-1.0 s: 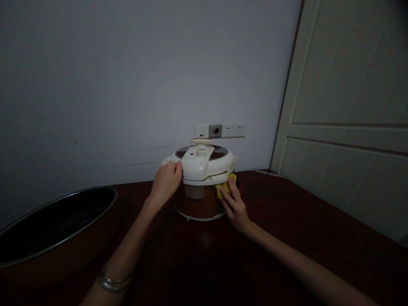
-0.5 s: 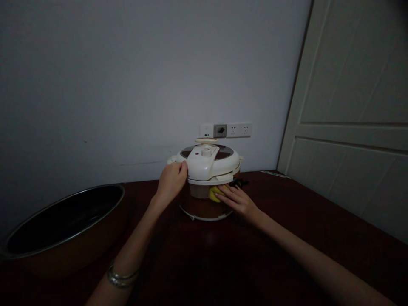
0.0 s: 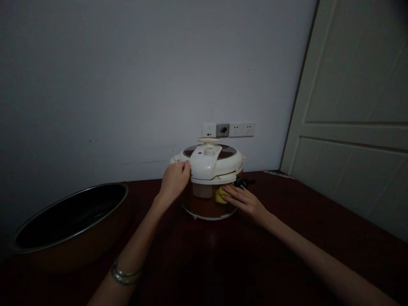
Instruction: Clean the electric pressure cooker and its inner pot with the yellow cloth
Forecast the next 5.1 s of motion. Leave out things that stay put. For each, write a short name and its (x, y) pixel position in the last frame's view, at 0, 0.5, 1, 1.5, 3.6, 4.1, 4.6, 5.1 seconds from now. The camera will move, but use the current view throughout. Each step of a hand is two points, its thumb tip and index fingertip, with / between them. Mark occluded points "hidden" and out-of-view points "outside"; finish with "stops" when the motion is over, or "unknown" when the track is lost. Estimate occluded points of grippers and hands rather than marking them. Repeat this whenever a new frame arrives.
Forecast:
yellow cloth: (225, 194) (232, 204) (224, 215) (230, 240) hidden hidden hidden (235, 227)
left hand: (189, 162)/(191, 178) (189, 162)/(190, 178) (188, 163)/(190, 178) (224, 236)/(222, 208) unknown
right hand: (234, 205)/(221, 200) (241, 216)/(227, 211) (232, 228)/(218, 227) (227, 225)/(221, 220) (244, 224)/(241, 223) (244, 225)/(240, 224) (244, 225)/(240, 225) (246, 223)/(241, 212)

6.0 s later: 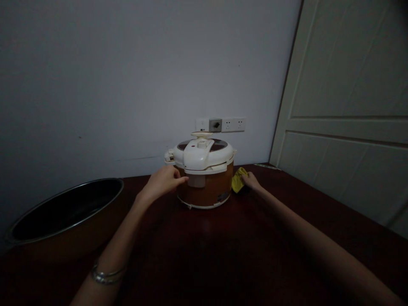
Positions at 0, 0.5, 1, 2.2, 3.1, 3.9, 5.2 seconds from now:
yellow cloth: (238, 179) (234, 188) (205, 222) (174, 197) (198, 216) hidden (213, 187)
left hand: (190, 179)/(181, 187) (193, 180)/(188, 185) (193, 180)/(187, 186) (178, 194)/(177, 191) (201, 218)/(198, 211) unknown
right hand: (240, 174)/(240, 175) (230, 187)/(228, 188) (209, 219)/(207, 215) (235, 216)/(232, 210) (234, 218)/(231, 212) (238, 212)/(234, 200) (215, 196)/(209, 193)

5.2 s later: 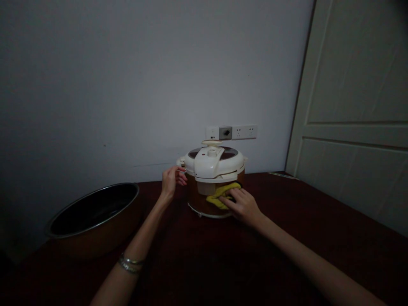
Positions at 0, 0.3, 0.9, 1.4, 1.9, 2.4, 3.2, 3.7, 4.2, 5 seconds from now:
yellow cloth: (224, 196) (231, 202) (241, 191) (233, 195) (225, 198) (218, 231) (183, 196) (188, 199) (214, 222) (210, 233)
left hand: (179, 167)/(185, 171) (191, 168)/(193, 175) (192, 167)/(193, 175) (191, 168)/(193, 174) (191, 169)/(194, 177) (209, 209)/(213, 203) (184, 190)/(186, 188) (192, 196)/(193, 192) (223, 237)/(227, 217) unknown
right hand: (226, 204)/(219, 201) (233, 211)/(229, 204) (243, 184)/(244, 185) unknown

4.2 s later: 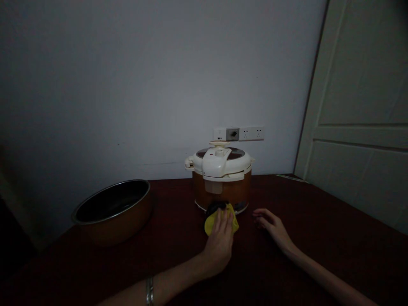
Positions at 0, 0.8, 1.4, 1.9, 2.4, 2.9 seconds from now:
yellow cloth: (221, 219) (217, 232) (213, 244) stops
right hand: (256, 217)/(254, 214) (268, 209)/(266, 207) (249, 209)/(245, 213) (241, 182)/(235, 189) (253, 173)/(249, 181) (254, 156)/(252, 161)

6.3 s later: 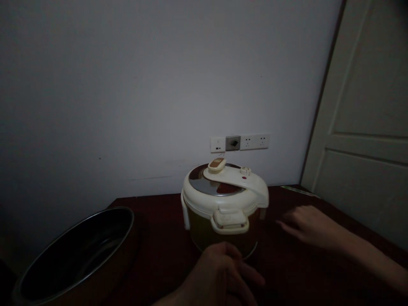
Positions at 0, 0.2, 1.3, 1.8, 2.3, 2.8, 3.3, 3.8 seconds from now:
yellow cloth: hidden outside (250, 231) (222, 216) (223, 210) (234, 215) (231, 215) (253, 230)
left hand: (236, 277)/(240, 257) (214, 226)/(212, 225) (183, 186)/(177, 182) (193, 193)/(194, 181) (194, 193)/(195, 181) (195, 193)/(194, 180) (194, 193)/(196, 183) (195, 192)/(197, 183)
right hand: (277, 227)/(290, 235) outside/(237, 303) (260, 251)/(244, 239) (226, 234)/(216, 223) (208, 237)/(203, 224) (231, 237)/(220, 224) (225, 233)/(219, 215) (252, 242)/(251, 229)

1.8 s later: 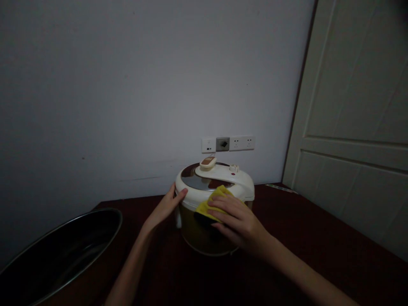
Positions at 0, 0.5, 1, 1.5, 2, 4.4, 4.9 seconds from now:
yellow cloth: (214, 207) (214, 202) (225, 206) (222, 207) (241, 223) (193, 235) (185, 228)
left hand: (186, 189)/(186, 179) (187, 190)/(187, 179) (187, 189)/(187, 178) (187, 189)/(188, 181) (188, 189)/(189, 181) (172, 184)/(180, 182) (173, 184)/(181, 182)
right hand: (218, 224)/(208, 214) (201, 228)/(196, 217) (222, 227)/(212, 216) (216, 224)/(210, 207) (241, 235)/(239, 221) (187, 250)/(178, 243) (180, 251)/(173, 248)

